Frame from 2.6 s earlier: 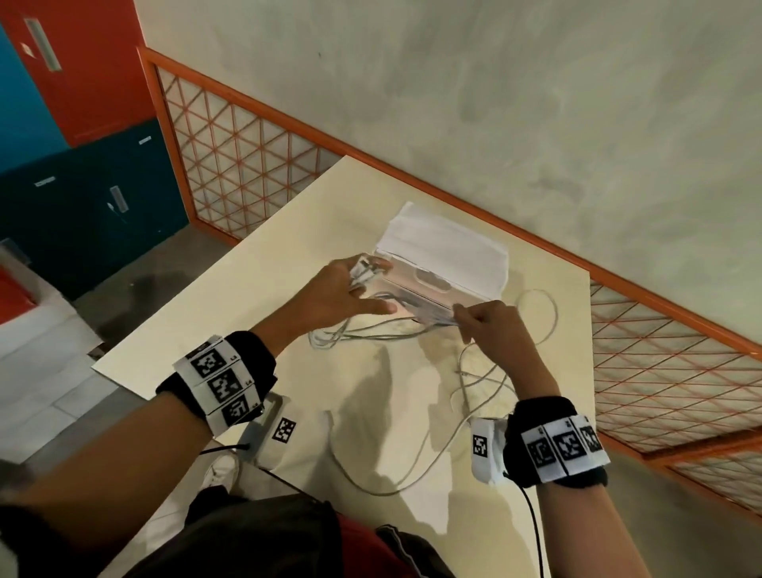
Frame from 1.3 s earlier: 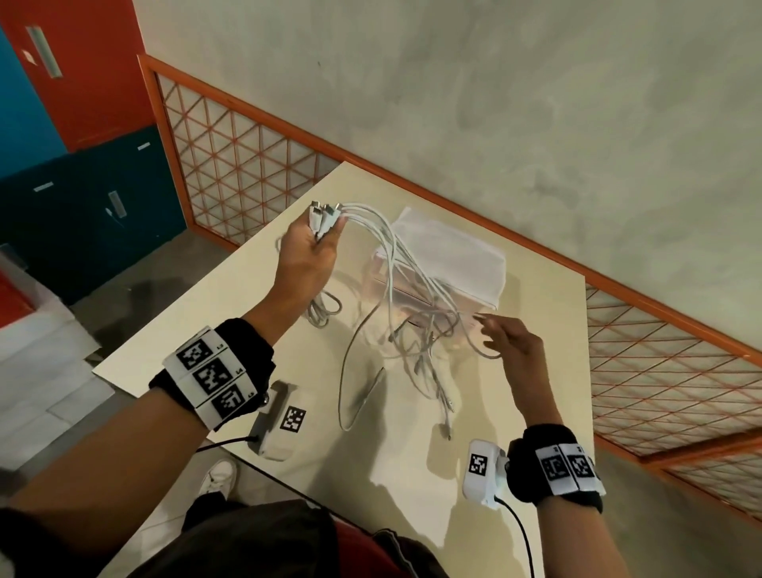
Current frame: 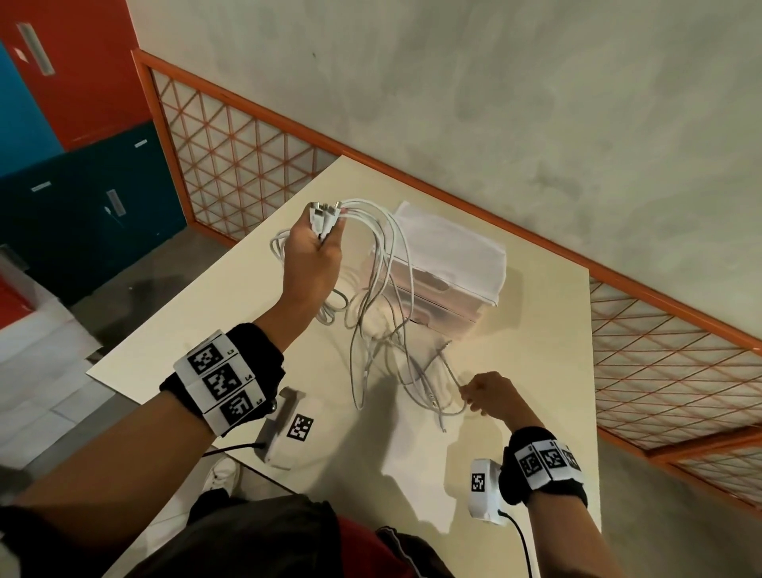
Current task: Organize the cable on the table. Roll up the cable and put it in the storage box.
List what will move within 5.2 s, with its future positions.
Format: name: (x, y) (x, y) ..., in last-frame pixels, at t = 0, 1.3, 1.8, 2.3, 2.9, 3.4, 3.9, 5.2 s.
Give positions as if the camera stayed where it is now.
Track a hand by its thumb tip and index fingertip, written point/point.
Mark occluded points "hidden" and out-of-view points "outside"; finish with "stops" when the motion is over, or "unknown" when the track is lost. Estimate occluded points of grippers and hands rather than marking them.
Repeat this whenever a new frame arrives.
bunch of white cables: (383, 286) (388, 285) (400, 276) (408, 262) (393, 345) (355, 308) (377, 343) (381, 336)
left hand: (341, 212)/(340, 216) (359, 204)/(354, 218) (366, 217)/(363, 228) (345, 190)/(337, 209) (379, 281)/(371, 281) (363, 205)/(364, 236) (380, 268)/(384, 286) (409, 295)/(409, 317)
right hand: (460, 389)/(468, 400) (451, 330)/(435, 325) (381, 290)/(384, 305) (416, 344)/(434, 366) (492, 399)/(486, 361) (339, 322)/(341, 345) (387, 275)/(400, 321) (409, 275)/(384, 288)

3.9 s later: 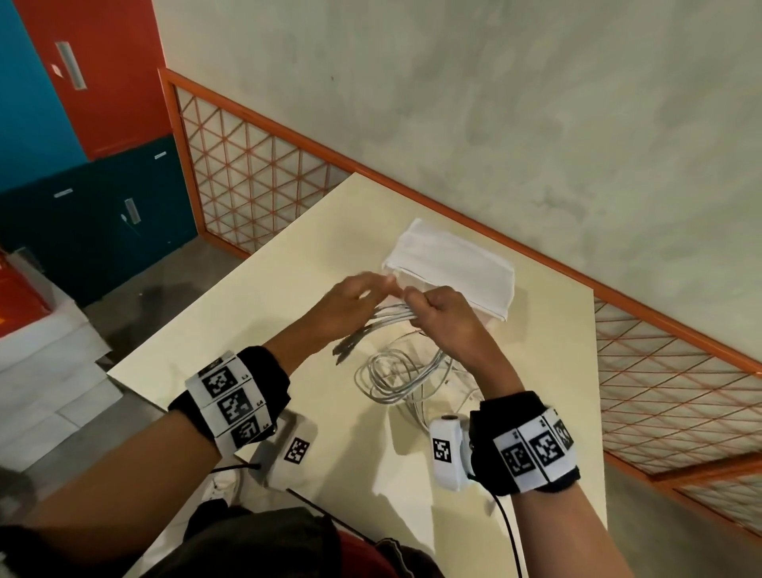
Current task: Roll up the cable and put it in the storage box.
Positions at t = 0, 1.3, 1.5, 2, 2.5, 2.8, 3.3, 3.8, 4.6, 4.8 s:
bunch of white cables: (395, 352) (398, 345) (396, 343) (398, 347) (391, 308) (374, 299) (336, 310) (362, 330) (394, 330) (390, 326)
left hand: (400, 279)/(402, 296) (427, 306)/(427, 327) (428, 314)/(419, 339) (440, 314)/(430, 345) (413, 259)/(411, 288) (361, 233)/(361, 253) (307, 220)/(317, 245) (380, 244)/(376, 274) (438, 291)/(423, 346) (430, 296)/(407, 337)
right hand: (406, 286)/(418, 331) (426, 287)/(401, 299) (445, 263)/(420, 293) (421, 258)/(435, 308) (370, 323)/(372, 309) (374, 317)/(370, 336) (364, 354)/(353, 376) (397, 340)/(385, 324) (393, 341)/(436, 295) (396, 341)/(447, 308)

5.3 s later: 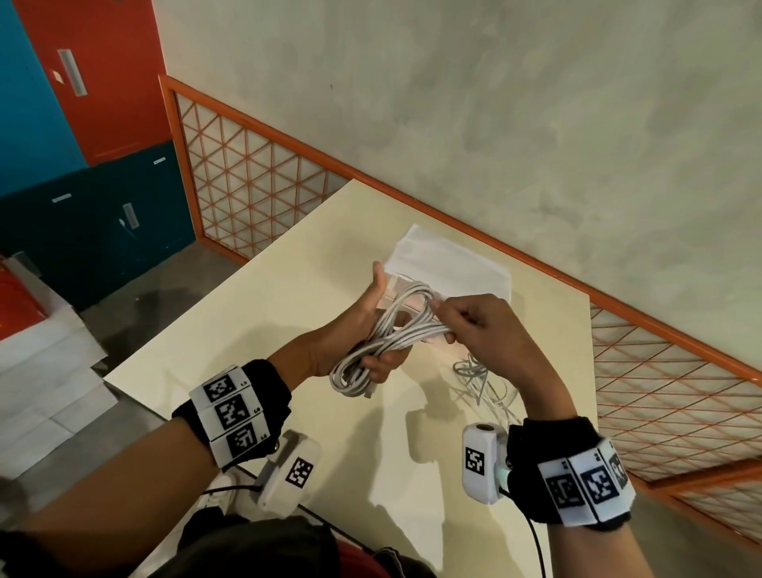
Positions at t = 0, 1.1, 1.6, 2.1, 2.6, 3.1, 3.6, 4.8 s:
bunch of white cables: (387, 337) (400, 329) (405, 330) (397, 334) (368, 296) (350, 281) (320, 281) (395, 321)
left hand: (395, 269)/(407, 344) (421, 306)/(406, 339) (432, 313)/(419, 330) (430, 327)/(425, 347) (392, 267)/(406, 292) (357, 252)/(365, 268) (304, 245)/(311, 252) (430, 294)/(428, 322)
right hand: (431, 299)/(451, 341) (462, 280)/(427, 278) (448, 275)/(430, 321) (432, 275)/(421, 326) (401, 312)/(401, 331) (357, 330)/(352, 288) (348, 333)/(342, 294) (396, 358)/(430, 288)

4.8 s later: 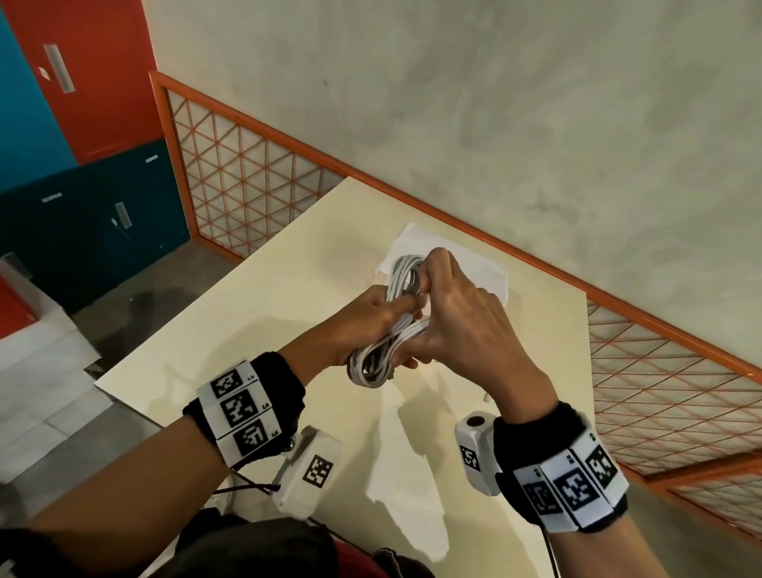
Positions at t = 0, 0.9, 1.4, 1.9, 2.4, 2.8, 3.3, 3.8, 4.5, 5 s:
bunch of white cables: (391, 324) (384, 336) (391, 351) (400, 364) (400, 357) (395, 333) (394, 337) (387, 351) (388, 350) (384, 360)
left hand: (426, 296)/(424, 325) (416, 326)/(402, 345) (407, 348)/(403, 366) (423, 328)/(411, 381) (435, 338)/(422, 373) (422, 304)/(420, 336) (429, 317)/(431, 332) (430, 329)/(427, 356) (418, 342)/(395, 316) (407, 362)/(404, 327)
right hand: (392, 362)/(425, 291) (417, 352)/(439, 341) (433, 305)/(455, 348) (428, 293)/(445, 278) (430, 262)/(450, 298) (443, 292)/(424, 316) (425, 313)/(408, 319) (413, 347)/(405, 334) (411, 340)/(402, 323) (406, 331)/(395, 314)

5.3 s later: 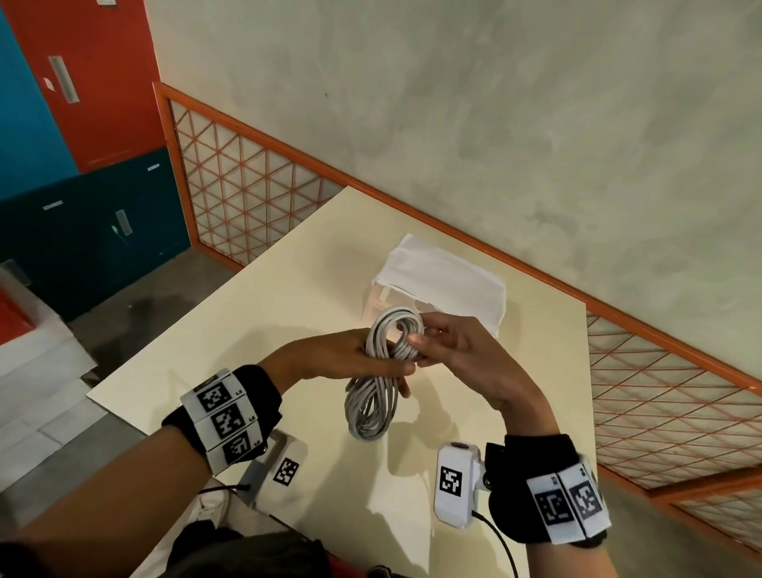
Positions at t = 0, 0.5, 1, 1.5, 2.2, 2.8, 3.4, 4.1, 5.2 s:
bunch of white cables: (381, 372) (399, 329) (392, 325) (396, 331) (400, 352) (418, 368) (447, 406) (436, 354) (417, 345)
clear plastic storage box drawer: hidden hidden hidden hidden (435, 340) (435, 340) (421, 339) (397, 351) (397, 346)
left hand: (416, 370)/(420, 376) (427, 323)/(430, 337) (418, 312)/(421, 324) (405, 286)/(415, 271) (415, 292)/(400, 305) (430, 307)/(429, 329) (405, 315)/(422, 337) (393, 357)/(403, 376) (395, 354)/(402, 377)
right hand: (405, 334)/(394, 322) (371, 377)/(373, 349) (364, 358)/(378, 363) (384, 372)/(393, 374) (388, 388)/(395, 382) (403, 393)/(416, 400) (431, 428)/(440, 440) (429, 382)/(436, 377) (401, 353)/(432, 353)

